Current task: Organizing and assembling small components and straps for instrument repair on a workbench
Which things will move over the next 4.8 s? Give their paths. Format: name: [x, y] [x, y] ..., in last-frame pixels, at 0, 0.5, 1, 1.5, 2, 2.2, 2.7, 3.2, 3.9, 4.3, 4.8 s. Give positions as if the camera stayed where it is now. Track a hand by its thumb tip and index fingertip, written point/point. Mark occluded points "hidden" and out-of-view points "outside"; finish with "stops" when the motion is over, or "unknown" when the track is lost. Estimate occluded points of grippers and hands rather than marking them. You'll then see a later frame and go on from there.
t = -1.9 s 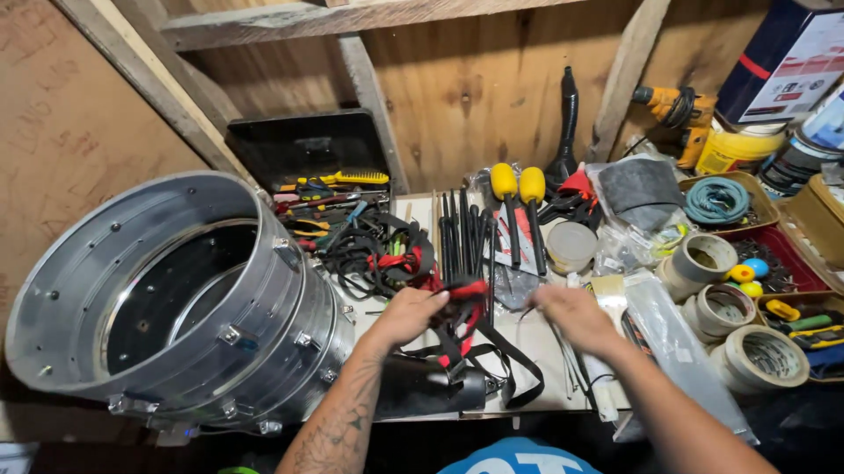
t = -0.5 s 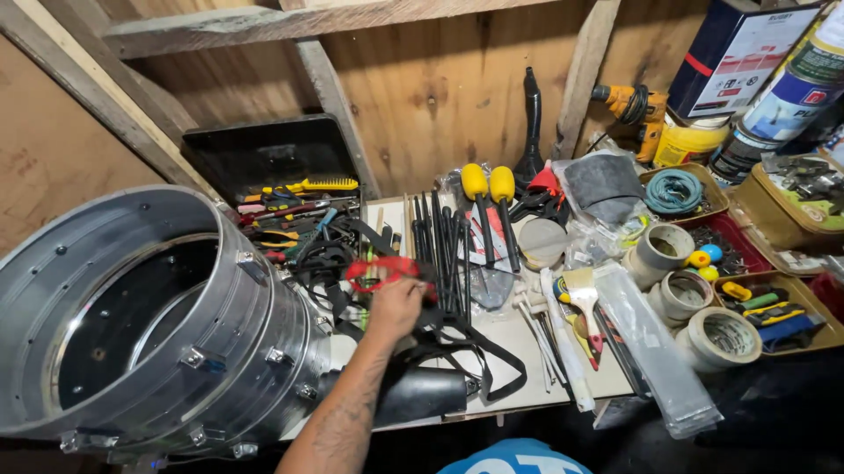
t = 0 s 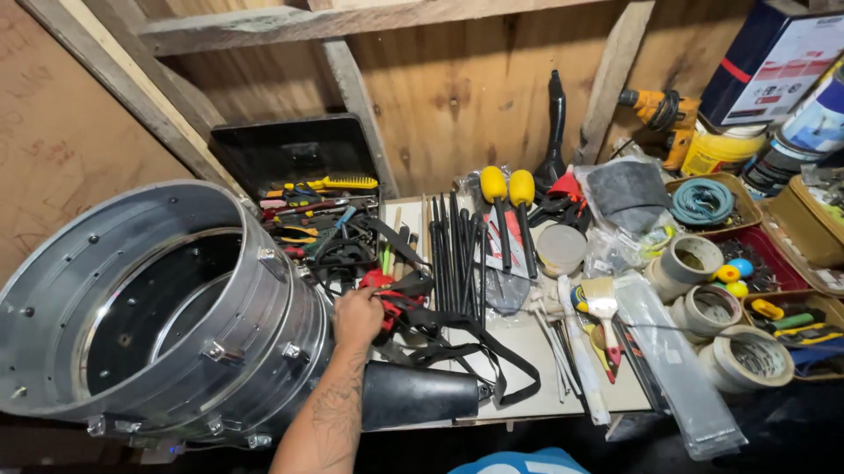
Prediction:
thin black cord: hidden [727, 353] [454, 457] outside outside outside outside outside outside outside outside
left hand: [376, 294]/[379, 290] [462, 255]/[461, 228] outside/[430, 471] outside/[405, 456] [545, 461]/[550, 462] outside outside outside outside outside outside

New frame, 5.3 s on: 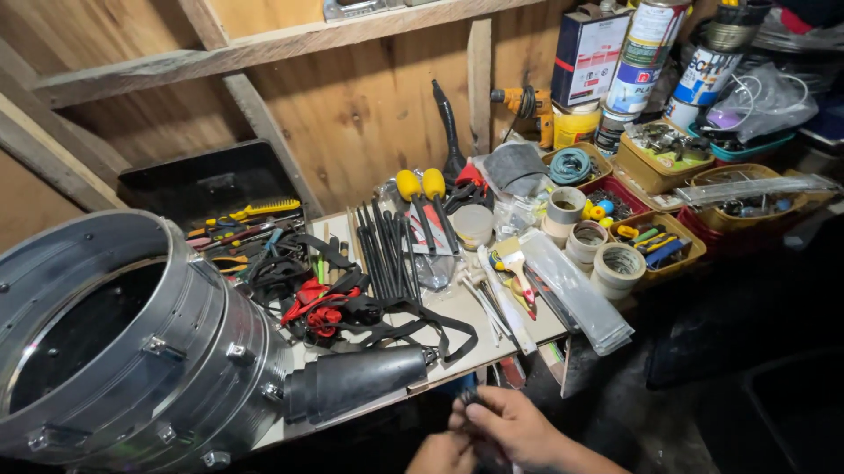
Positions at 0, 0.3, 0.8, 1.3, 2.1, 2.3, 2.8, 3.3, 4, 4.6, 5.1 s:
thin black cord: [470, 400] [468, 415] [463, 399] [474, 375] [461, 391] [467, 369] [465, 403] [459, 409] [455, 418] [480, 473] [494, 473]
left hand: [478, 442]/[491, 435] [461, 427]/[468, 429] [474, 441]/[472, 445] [472, 446]/[480, 445] [451, 416]/[462, 413] [472, 446]/[479, 442] [469, 446]/[472, 447] [465, 452]/[461, 460] [467, 447]/[452, 456] outside/[495, 458] outside/[504, 467]
right hand: [470, 412]/[459, 418] [474, 414]/[466, 432] [467, 410]/[451, 410] [474, 399]/[477, 398] [471, 385]/[455, 410] [463, 389]/[471, 391] [462, 409]/[468, 420] [462, 420]/[471, 424] [463, 417]/[478, 433] [502, 470]/outside [517, 471]/outside

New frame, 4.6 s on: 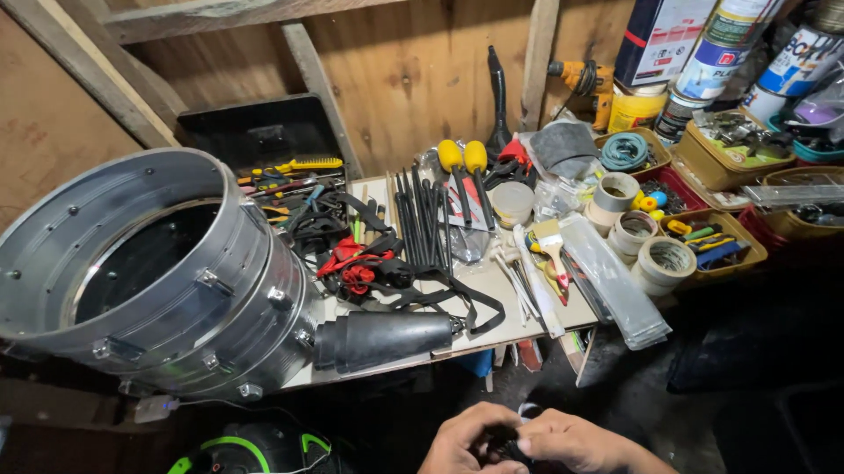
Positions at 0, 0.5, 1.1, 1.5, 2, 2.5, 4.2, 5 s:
thin black cord: [501, 445] [514, 447] [512, 417] [529, 379] [564, 330] [596, 296] hidden hidden
left hand: [526, 466]/[520, 432] [529, 460]/[526, 443] [542, 422]/[530, 412] [556, 368]/[550, 370] [606, 319]/[589, 308] [603, 292]/[585, 288] unknown
right hand: [522, 446]/[551, 456] [537, 449]/[561, 457] [533, 420]/[569, 429] [540, 385]/[574, 400] [575, 331]/[600, 354] [613, 306]/[603, 295] [699, 147]/[696, 144] unknown

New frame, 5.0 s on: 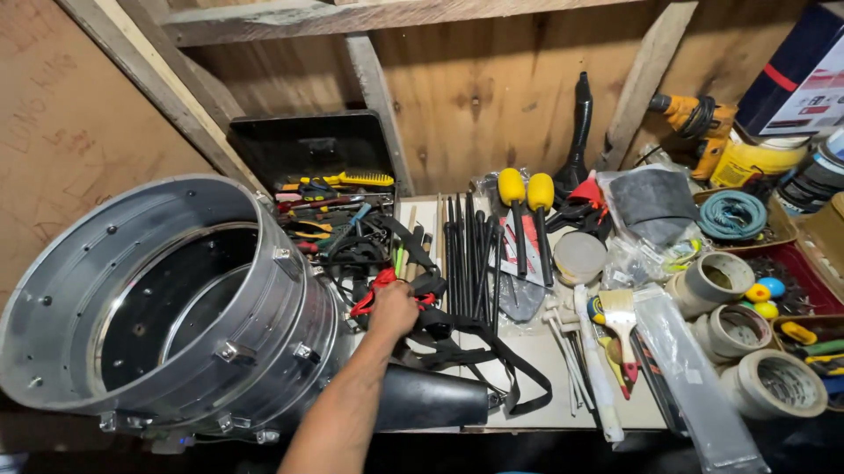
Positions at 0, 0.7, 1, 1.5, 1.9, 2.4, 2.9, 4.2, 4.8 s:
red strap: [380, 290] [384, 300] [360, 175] [540, 286] [564, 346] [618, 372] [612, 393] [616, 234] [641, 255]
left hand: [412, 301]/[411, 299] [361, 229]/[356, 236] [340, 123]/[340, 124] [549, 374]/[537, 303] [512, 362]/[515, 356] [592, 425]/[571, 434] [602, 449]/[587, 445] [542, 314]/[544, 315] [562, 324]/[542, 340]

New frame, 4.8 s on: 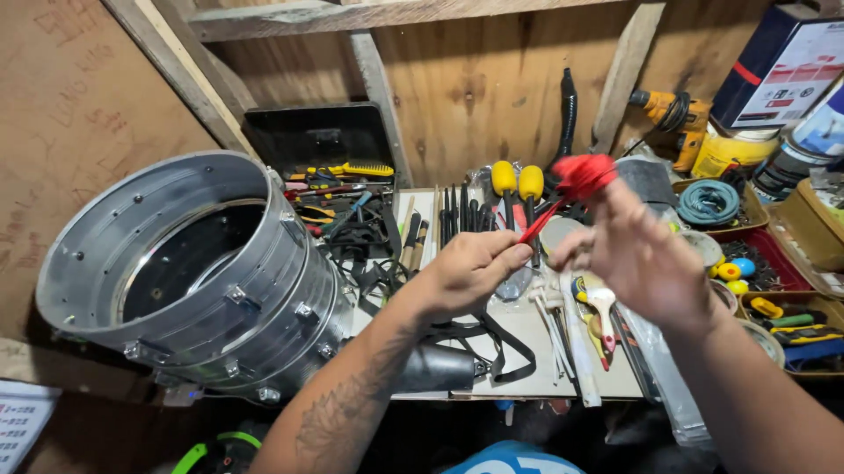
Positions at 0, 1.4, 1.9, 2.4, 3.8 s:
red strap: [580, 178] [666, 286] [581, 350] [553, 376] [545, 380]
tangled black straps: [462, 332] [429, 319] [424, 313] stops
left hand: [526, 252]/[511, 270] [410, 278]/[397, 252] [528, 344]/[547, 344] [540, 406]/[521, 417] [544, 386]/[529, 380]
right hand: [634, 216]/[561, 169] [836, 356]/[817, 369] [614, 375]/[567, 340] [559, 403]/[549, 391] [556, 392]/[540, 407]

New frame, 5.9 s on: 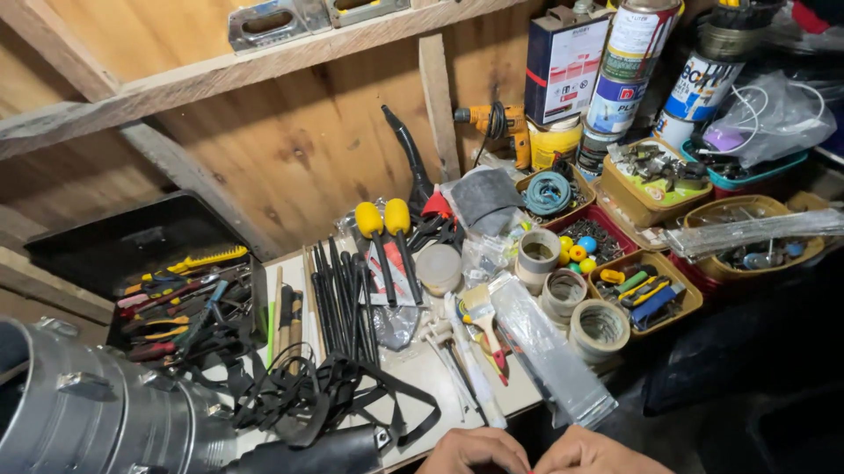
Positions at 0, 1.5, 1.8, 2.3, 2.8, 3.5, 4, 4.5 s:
red strap: hidden [551, 414] [490, 363] [483, 332] [500, 364] [492, 364] [491, 360] [500, 351]
left hand: outside [530, 422]/[533, 420] [487, 373]/[475, 358] [480, 334]/[465, 323] [501, 372]/[491, 360] [497, 370]/[489, 360] [491, 361]/[482, 349] [499, 365]/[493, 350]

